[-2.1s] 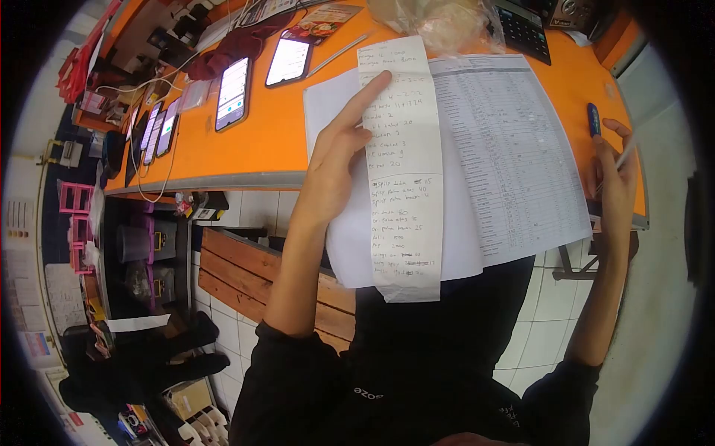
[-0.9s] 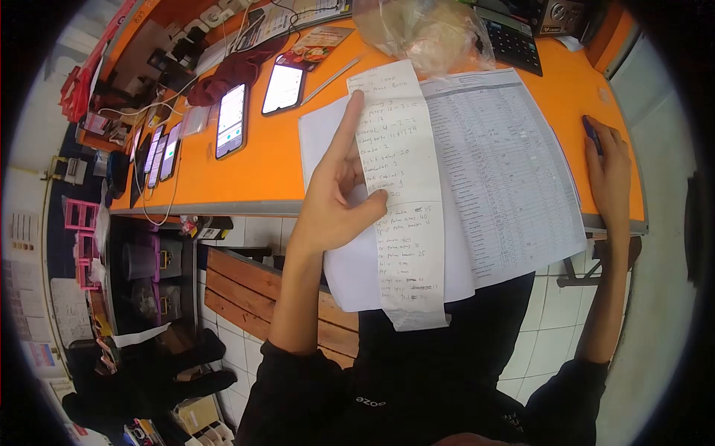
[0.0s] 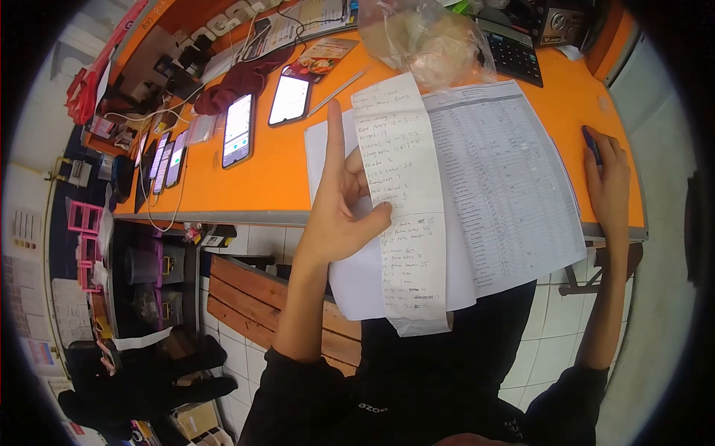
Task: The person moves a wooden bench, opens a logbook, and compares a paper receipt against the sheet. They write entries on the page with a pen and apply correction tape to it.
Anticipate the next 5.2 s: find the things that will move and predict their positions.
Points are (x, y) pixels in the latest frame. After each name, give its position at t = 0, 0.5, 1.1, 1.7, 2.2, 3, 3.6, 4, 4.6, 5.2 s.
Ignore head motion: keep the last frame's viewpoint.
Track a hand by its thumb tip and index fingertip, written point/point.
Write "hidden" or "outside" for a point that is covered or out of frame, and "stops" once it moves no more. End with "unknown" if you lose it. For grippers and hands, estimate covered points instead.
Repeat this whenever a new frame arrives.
long handwritten paper receipt: (409, 204) (407, 207) (409, 203) (410, 193) (411, 185) (409, 184) (407, 185) (409, 185) (405, 183) (403, 183)
blue correction pen: (592, 145) (596, 140) (620, 163) (596, 179) (534, 245) (546, 241) (578, 226) (525, 256) (529, 248) (563, 232)
left hand: (386, 208)/(332, 105) (378, 210)/(381, 128) (403, 203)/(386, 128) unknown
right hand: (591, 147)/(592, 130) (597, 154)/(599, 131) (610, 154)/(599, 154) (572, 184)/(572, 174) (517, 249)/(517, 224) (526, 247)/(531, 216) (563, 230)/(568, 208) (514, 257)/(516, 227) (520, 251)/(519, 221) (549, 237)/(554, 213)

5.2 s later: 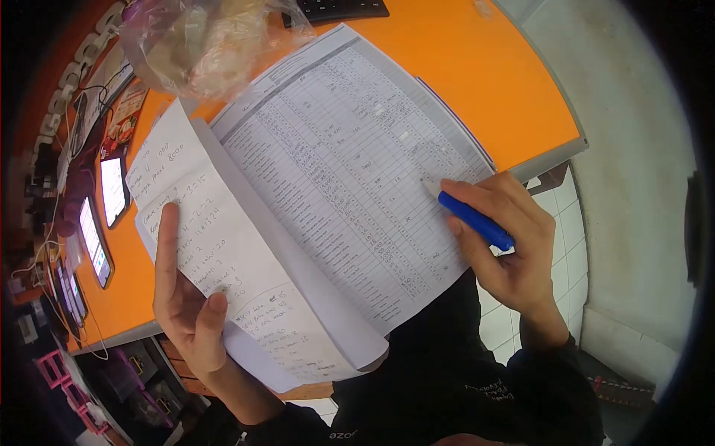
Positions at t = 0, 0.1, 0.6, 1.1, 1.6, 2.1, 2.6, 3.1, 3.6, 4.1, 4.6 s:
long handwritten paper receipt: (226, 256) (226, 255) (219, 275) (229, 283) (230, 286) (230, 285) (232, 282) (237, 277) (236, 269) (222, 251) (222, 252)
blue correction pen: (473, 219) (479, 213) (489, 198) (491, 198) (489, 198) (488, 199) (489, 201) (490, 200) (532, 141) (508, 120) (503, 126)
left hand: (221, 298)/(169, 214) (222, 298)/(169, 214) (204, 320)/(169, 212) (213, 310)/(168, 215) (215, 305)/(117, 218) (216, 307)/(115, 219) (215, 309)/(138, 209) (221, 296)/(151, 206) (231, 288)/(155, 204) (224, 280)/(149, 208) (221, 279)/(138, 213)
right hand: (453, 226)/(450, 193) (459, 220)/(456, 189) (469, 197)/(461, 174) (469, 195)/(466, 170) (466, 198)/(464, 173) (467, 198)/(466, 174) (468, 199)/(466, 176) (470, 199)/(468, 176) (505, 138)/(493, 123) (469, 133)/(464, 129) (459, 145)/(460, 135)

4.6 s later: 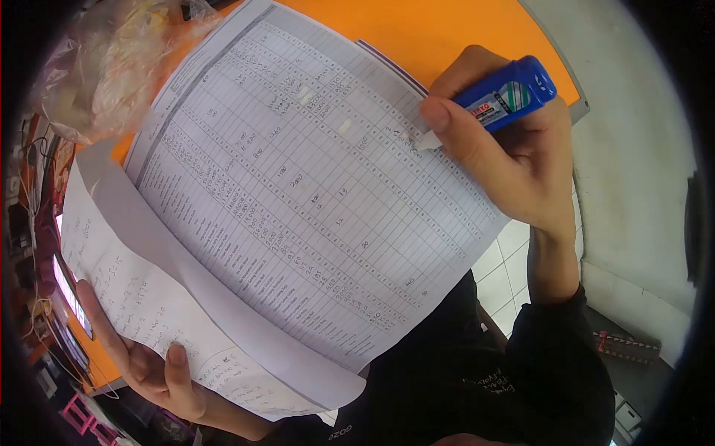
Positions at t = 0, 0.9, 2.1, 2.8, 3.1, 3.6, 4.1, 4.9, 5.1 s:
blue correction pen: (496, 100) (494, 100) (497, 102) (498, 101) (497, 90) (492, 93) (491, 94) (533, 15) (435, 21)
right hand: (428, 138)/(428, 119) (430, 131)/(427, 115) (431, 135)/(428, 121) (433, 129)/(428, 115) (433, 117)/(429, 106) (424, 122)/(422, 109) (429, 121)/(423, 109) (497, 29)/(492, 41) (485, 55)/(484, 34)

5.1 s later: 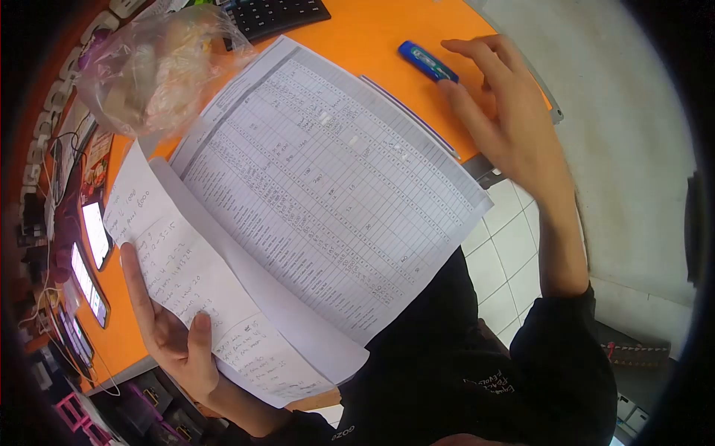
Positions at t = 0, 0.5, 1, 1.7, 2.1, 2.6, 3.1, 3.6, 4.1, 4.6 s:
striped ballpoint pen: (413, 115) (413, 115) (413, 115) (447, 112) (485, 177) (479, 126) (495, 128) (486, 134) stops
left hand: (202, 311)/(128, 251) (202, 310)/(128, 251) (201, 311)/(129, 252) (204, 312)/(131, 250) (203, 310)/(129, 252) (203, 311)/(131, 251) (201, 316)/(129, 252) (197, 311)/(118, 260) stops
right hand: (456, 83)/(456, 66) (454, 169)/(421, 163) (457, 171)/(424, 162) (462, 118)/(459, 107) (454, 158)/(428, 150) (465, 133)/(440, 136) (409, 138)/(445, 148) (405, 139)/(439, 151) stops

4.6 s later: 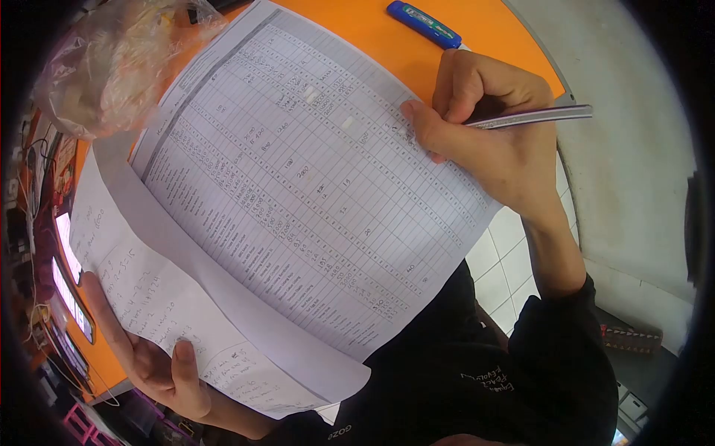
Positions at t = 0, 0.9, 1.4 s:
long handwritten paper receipt: (173, 304) (173, 305) (193, 326)
left hand: (174, 340)/(86, 286) (179, 340)/(90, 279) (172, 328)/(101, 275)
right hand: (413, 119)/(457, 136) (421, 108)/(462, 125) (401, 100)/(416, 103)

